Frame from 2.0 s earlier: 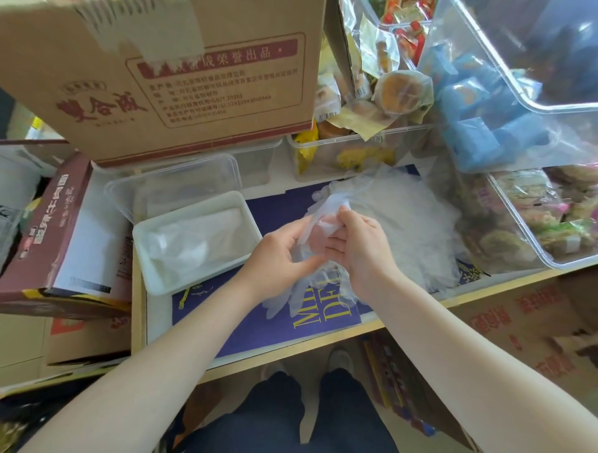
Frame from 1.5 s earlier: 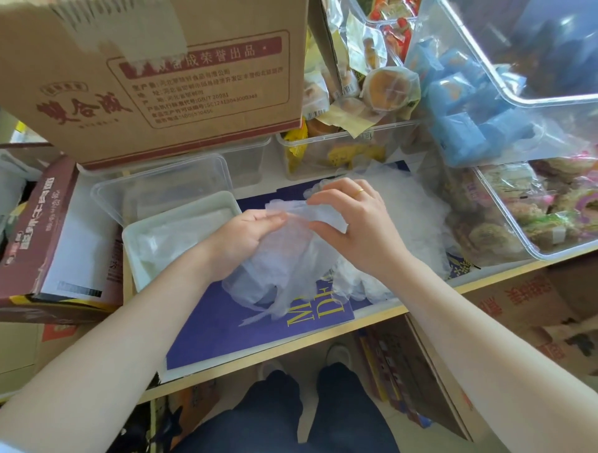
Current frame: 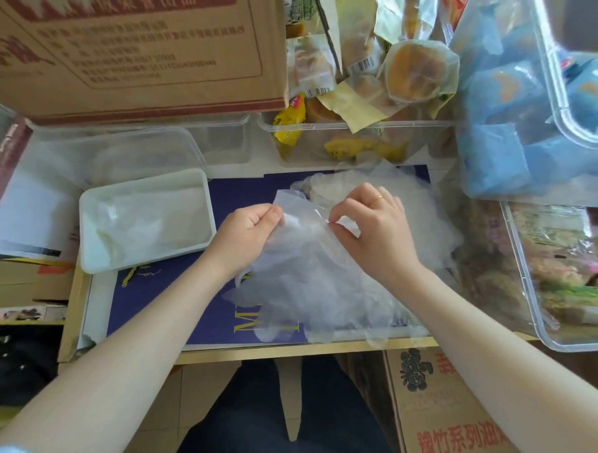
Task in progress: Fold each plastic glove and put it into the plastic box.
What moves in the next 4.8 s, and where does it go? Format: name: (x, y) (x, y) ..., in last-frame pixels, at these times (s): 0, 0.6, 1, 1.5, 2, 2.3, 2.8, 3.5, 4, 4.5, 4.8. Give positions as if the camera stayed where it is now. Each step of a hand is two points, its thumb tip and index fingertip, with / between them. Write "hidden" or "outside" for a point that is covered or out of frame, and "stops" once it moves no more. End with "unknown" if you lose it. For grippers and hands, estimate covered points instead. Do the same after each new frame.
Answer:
bunch of clear plastic gloves: (297, 266) (279, 264) (257, 271) (284, 272) (289, 268) (281, 291) (307, 292) (286, 299) (233, 261) (248, 273) (245, 257)
clear plastic glove: hidden hidden hidden hidden hidden hidden (362, 239) (332, 224) (316, 247) hidden hidden
left hand: (278, 206)/(286, 229) (260, 202)/(274, 221) (270, 212)/(272, 228) (257, 252)/(257, 238) (265, 217)/(271, 231) (260, 230)/(255, 245) (296, 231)/(298, 238) (286, 239)/(298, 238) (207, 205)/(214, 204) (222, 193)/(234, 192) (232, 207)/(243, 204)
right hand: (334, 219)/(336, 221) (319, 220)/(328, 228) (274, 223)/(278, 224) (299, 228)/(310, 240) (337, 229)/(341, 233) (361, 237)/(379, 214) (370, 216)/(372, 221) (341, 194)/(370, 157) (306, 199)/(309, 200) (256, 214)/(253, 217) (259, 201)/(265, 209)

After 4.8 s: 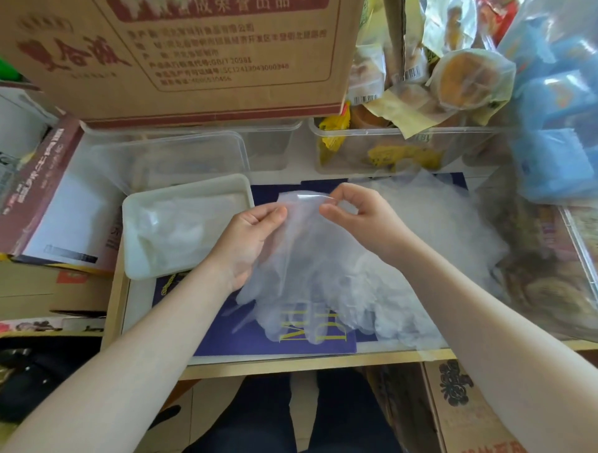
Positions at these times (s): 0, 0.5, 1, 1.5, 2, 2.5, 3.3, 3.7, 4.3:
bunch of clear plastic gloves: (301, 262) (317, 258) (323, 245) (338, 253) (352, 232) (357, 241) (353, 287) (375, 285) (355, 294)
left hand: (286, 211)/(298, 208) (304, 204)/(303, 210) (273, 256)/(243, 258) (328, 208)/(327, 210) (314, 186)/(324, 198) (317, 185)/(327, 188) (344, 231)/(358, 231) (393, 218)/(396, 223) (370, 232)/(368, 237)
right hand: (315, 205)/(324, 213) (335, 200)/(361, 211) (345, 193)/(371, 205) (342, 190)/(358, 207) (407, 185)/(374, 197) (374, 238)/(368, 237) (428, 226)/(428, 219) (417, 220)/(427, 220) (385, 199)/(384, 198)

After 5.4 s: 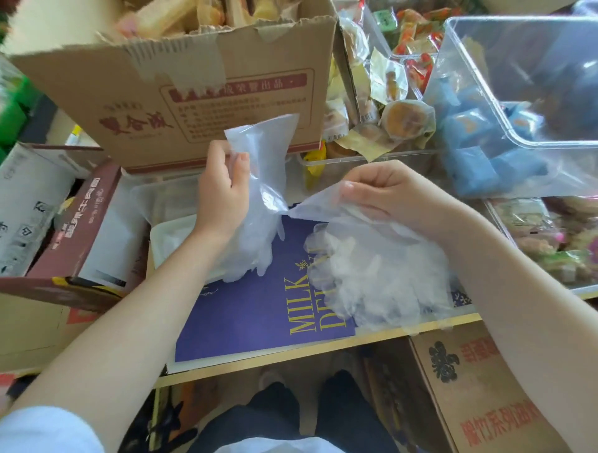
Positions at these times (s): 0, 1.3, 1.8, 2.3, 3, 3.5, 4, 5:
bunch of clear plastic gloves: (257, 196) (305, 209) (357, 206) (386, 193) (367, 207) (320, 255) (314, 286) (305, 272)
left hand: (242, 153)/(243, 164) (291, 167)/(298, 184) (339, 185)/(334, 187) (338, 163)/(340, 171) (329, 186)/(332, 192) (296, 199)/(283, 218) (308, 232)/(301, 247) (332, 228)/(322, 236)
right hand: (337, 186)/(343, 206) (312, 170)/(309, 141) (349, 160)/(366, 170) (448, 145)/(387, 171) (377, 184)/(379, 191) (368, 255)/(365, 249) (392, 241)/(399, 231) (358, 203)/(355, 195)

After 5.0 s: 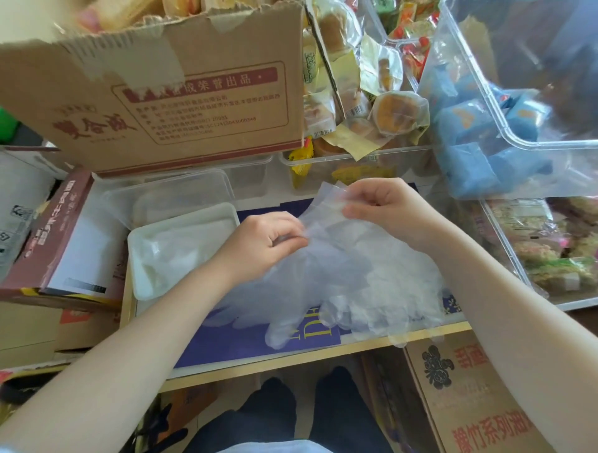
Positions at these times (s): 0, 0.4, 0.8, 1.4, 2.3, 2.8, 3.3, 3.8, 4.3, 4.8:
bunch of clear plastic gloves: (280, 285) (255, 284) (222, 240) (268, 260) (279, 255) (301, 269) (315, 287) (334, 261) (335, 258) (336, 242)
clear plastic glove: (350, 234) (333, 229) (343, 235) hidden hidden hidden hidden hidden hidden hidden
left hand: (309, 238)/(300, 246) (281, 238)/(274, 246) (187, 184)/(191, 200) (251, 189)/(244, 207) (256, 191)/(272, 213) (278, 244)/(278, 249) (280, 261)/(283, 262) (298, 276)/(297, 262) (309, 240)/(312, 225) (278, 221)/(302, 229)
right hand: (338, 210)/(335, 202) (328, 178)/(332, 188) (344, 151)/(345, 169) (275, 195)/(270, 194) (288, 186)/(285, 187) (298, 215)/(315, 225) (334, 264)/(344, 262) (355, 251)/(349, 244) (354, 260)/(353, 271) (360, 240)/(357, 244)

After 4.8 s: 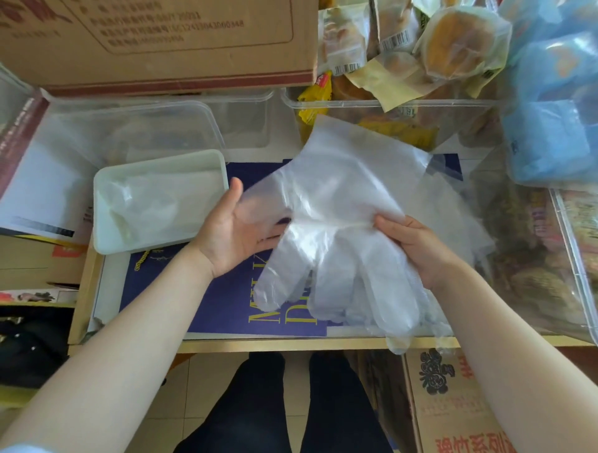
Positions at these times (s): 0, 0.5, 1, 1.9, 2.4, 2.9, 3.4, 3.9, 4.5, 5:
bunch of clear plastic gloves: (336, 219) (336, 228) (317, 219) (330, 253) (326, 262) (302, 239) (281, 238) (240, 224) (169, 231) (155, 215)
left hand: (259, 181)/(297, 196) (296, 230)/(301, 203) (247, 182)/(272, 184) (296, 233)/(278, 236) (254, 171)/(250, 159) (292, 222)/(284, 190) (270, 203)/(277, 185) (233, 207)/(228, 190) (156, 209)/(145, 197) (105, 189)/(117, 176)
right hand: (371, 220)/(364, 226) (363, 224)/(352, 223) (386, 214)/(357, 228) (362, 239)/(371, 230) (319, 225)/(347, 228) (306, 206)/(296, 208) (312, 204)/(283, 187) (266, 202)/(248, 180) (160, 200)/(168, 190) (177, 184)/(182, 170)

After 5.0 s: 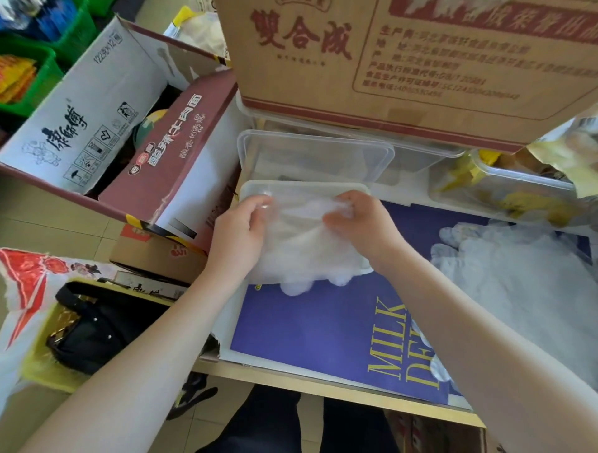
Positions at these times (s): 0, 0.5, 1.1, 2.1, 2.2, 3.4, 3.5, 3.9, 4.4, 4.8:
bunch of clear plastic gloves: (301, 241) (304, 231) (308, 232) (352, 245) stops
clear plastic glove: hidden hidden hidden hidden hidden (516, 317) (512, 314) (579, 338) (558, 252) (548, 227)
left hand: (260, 205)/(269, 192) (281, 264)/(268, 226) (280, 264)/(267, 197) (477, 305)/(466, 301) (490, 301)/(484, 297) (492, 278)/(505, 292) (477, 277)/(480, 287) outside (542, 164)/(568, 188) (595, 123)/outside
right hand: (327, 214)/(330, 199) (348, 223)/(346, 190) (338, 250)/(339, 208) (506, 299)/(522, 287) (514, 296)/(518, 300) (582, 274)/(593, 290) (594, 273)/(588, 284) outside outside outside

